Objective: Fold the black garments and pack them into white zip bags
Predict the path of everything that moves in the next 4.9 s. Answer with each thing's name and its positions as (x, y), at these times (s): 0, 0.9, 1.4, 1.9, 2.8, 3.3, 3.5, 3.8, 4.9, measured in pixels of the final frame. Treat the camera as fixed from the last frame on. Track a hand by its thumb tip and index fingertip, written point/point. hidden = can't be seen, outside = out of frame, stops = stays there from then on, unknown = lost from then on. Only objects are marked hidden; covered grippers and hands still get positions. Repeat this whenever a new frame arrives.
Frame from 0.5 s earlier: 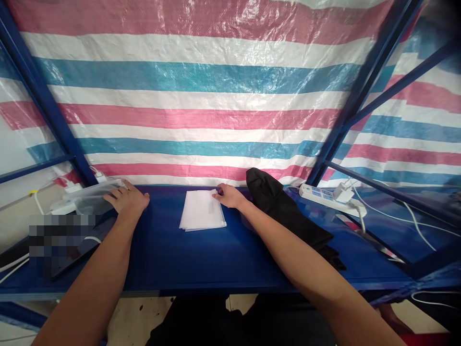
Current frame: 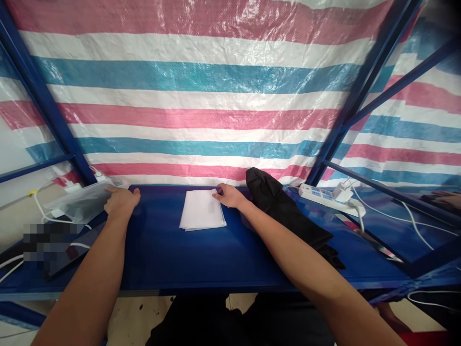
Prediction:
translucent white zip bag: (107, 201) (129, 204) (119, 204) (130, 198) (156, 196) (182, 193) (184, 189) (184, 187) (190, 186)
black garment with orange logo: (107, 203) (130, 205) (120, 206) hidden hidden (182, 194) (184, 190) (186, 184) (191, 188)
right hand: (213, 194)/(216, 188) (214, 194)/(217, 190) (214, 195)/(217, 188) (215, 193)/(218, 186) (195, 195)/(192, 196) (206, 182)/(204, 185) (212, 178)/(209, 180) (206, 181)/(204, 180) (192, 197)/(198, 190)

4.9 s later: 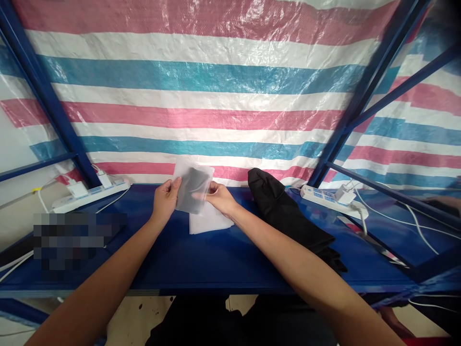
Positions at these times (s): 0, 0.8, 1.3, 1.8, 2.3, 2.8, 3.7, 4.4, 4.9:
translucent white zip bag: (192, 186) (190, 183) (161, 185) (200, 206) (207, 214) (207, 214) (207, 214) (207, 214) (205, 207)
black garment with orange logo: (193, 188) (196, 187) (223, 171) (225, 170) (199, 185) (189, 181) (238, 171) (286, 214) (278, 229)
left hand: (180, 180)/(175, 195) (178, 177)/(166, 194) (150, 174)/(150, 187) (194, 194)/(183, 179) (196, 189)/(193, 178) (173, 180)/(177, 178) (199, 201)/(213, 193) (328, 275)/(321, 253) (238, 223)/(231, 206)
right hand: (194, 197)/(200, 190) (198, 193)/(204, 185) (231, 174)/(226, 171) (235, 167)/(231, 169) (211, 182)/(210, 180) (216, 184)/(225, 174) (264, 146)/(266, 137) (260, 163)/(259, 163) (246, 188)/(246, 187)

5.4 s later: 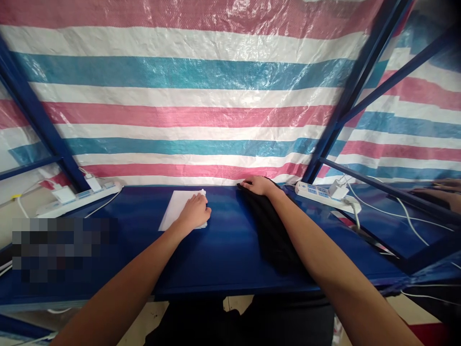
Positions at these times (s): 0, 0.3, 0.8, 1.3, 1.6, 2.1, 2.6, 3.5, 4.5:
translucent white zip bag: (179, 207) (169, 206) (181, 207) (160, 202) (146, 199) stops
black garment with orange logo: (272, 229) (272, 229) (272, 229) (272, 229) (273, 224) (273, 213) (218, 216) (181, 232) (199, 225)
stack of white zip bags: (182, 211) (172, 210) (182, 211) (162, 205) (148, 201) stops
right hand: (240, 185)/(242, 185) (241, 183)/(244, 184) (244, 181)/(244, 183) (248, 177)/(255, 179) (246, 193)/(248, 185) (258, 168)/(254, 170) (215, 210)/(215, 208) (222, 197)/(223, 199) (218, 200)/(223, 203)

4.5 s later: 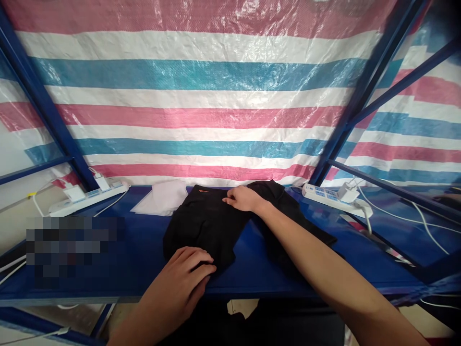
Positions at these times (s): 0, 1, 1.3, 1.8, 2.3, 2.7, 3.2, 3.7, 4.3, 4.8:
translucent white zip bag: (160, 199) (151, 194) (151, 196) (159, 194) (151, 196) (141, 195) stops
black garment with orange logo: (205, 226) (207, 227) (207, 230) (220, 218) (214, 232) (215, 231) (208, 227) (205, 227) (192, 234) (189, 227)
stack of white zip bags: (158, 202) (147, 198) (146, 200) (157, 197) (149, 199) (139, 198) stops
left hand: (208, 279)/(219, 272) (165, 198)/(167, 197) (166, 197)/(169, 199) (160, 204)/(157, 208) (180, 203)/(182, 201) (171, 199)/(170, 203) (265, 251)/(265, 242) (263, 254)/(260, 246) (161, 238)/(162, 236) (196, 262)/(209, 239)
right hand: (224, 201)/(229, 204) (216, 203)/(227, 208) (214, 214)/(210, 215) (220, 209)/(227, 208) (210, 204)/(223, 208) (225, 189)/(230, 186) (225, 194)/(232, 194) (229, 198)/(233, 186) (205, 195)/(200, 185) (199, 220)/(195, 197)

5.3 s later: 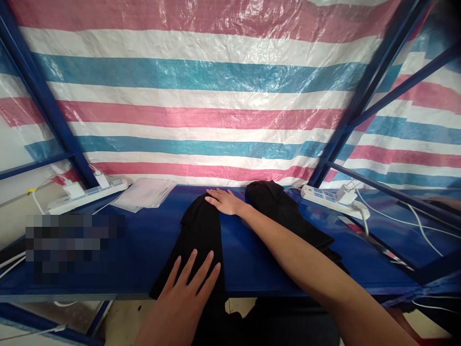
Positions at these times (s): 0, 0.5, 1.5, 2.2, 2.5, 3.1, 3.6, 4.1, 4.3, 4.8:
translucent white zip bag: (145, 193) (145, 193) (145, 193) (145, 193) (145, 193) (145, 193) (145, 193) (147, 190) (147, 190) (175, 180)
black garment with orange logo: (198, 240) (198, 223) (207, 206) (207, 208) (205, 204) (205, 189) (209, 188) (222, 182) (222, 182) (211, 191)
left hand: (195, 299)/(223, 267) (211, 209)/(205, 203) (216, 210)/(221, 197) (207, 224)/(210, 196) (202, 216)/(203, 198) (208, 196)/(207, 192) (217, 207)/(214, 187) (160, 193)/(159, 198) (157, 190)/(154, 196) (174, 187)/(178, 177)
right hand: (206, 197)/(206, 190) (219, 176)/(207, 187) (203, 223)/(200, 191) (213, 227)/(208, 200) (212, 216)/(214, 200) (211, 188)/(212, 171) (207, 194)/(211, 178) (218, 187)/(224, 173) (217, 188)/(223, 173) (212, 196)/(208, 180)

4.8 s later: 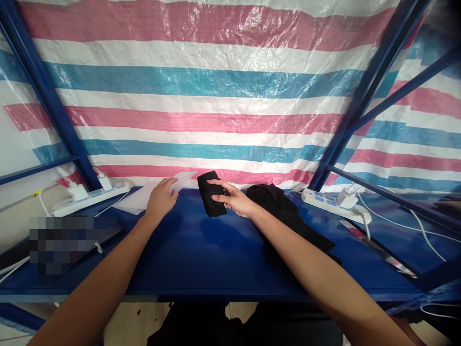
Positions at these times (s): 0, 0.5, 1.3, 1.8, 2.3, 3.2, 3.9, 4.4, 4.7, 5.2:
translucent white zip bag: (176, 183) (193, 176) (203, 169) (193, 173) (193, 170) (200, 181) (191, 199) (194, 204) (211, 174) (209, 187)
black garment with orange logo: (211, 194) (210, 198) (215, 196) (210, 197) (211, 192) (212, 199) (209, 201) (204, 203) (212, 174) (211, 184)
left hand: (175, 189)/(179, 180) (195, 198)/(203, 175) (205, 206)/(214, 184) (193, 196)/(208, 180) (188, 192)/(203, 175) (200, 205)/(209, 190) (206, 208)/(206, 192) (197, 191)/(204, 188) (195, 186)/(180, 167) (208, 196)/(206, 189)
right hand: (213, 198)/(208, 182) (209, 203)/(203, 186) (213, 199)/(207, 183) (208, 196)/(214, 185) (215, 185)/(215, 181) (211, 188)/(210, 188) (210, 207)/(204, 196) (206, 210)/(203, 200) (221, 181)/(228, 182) (213, 196)/(214, 189)

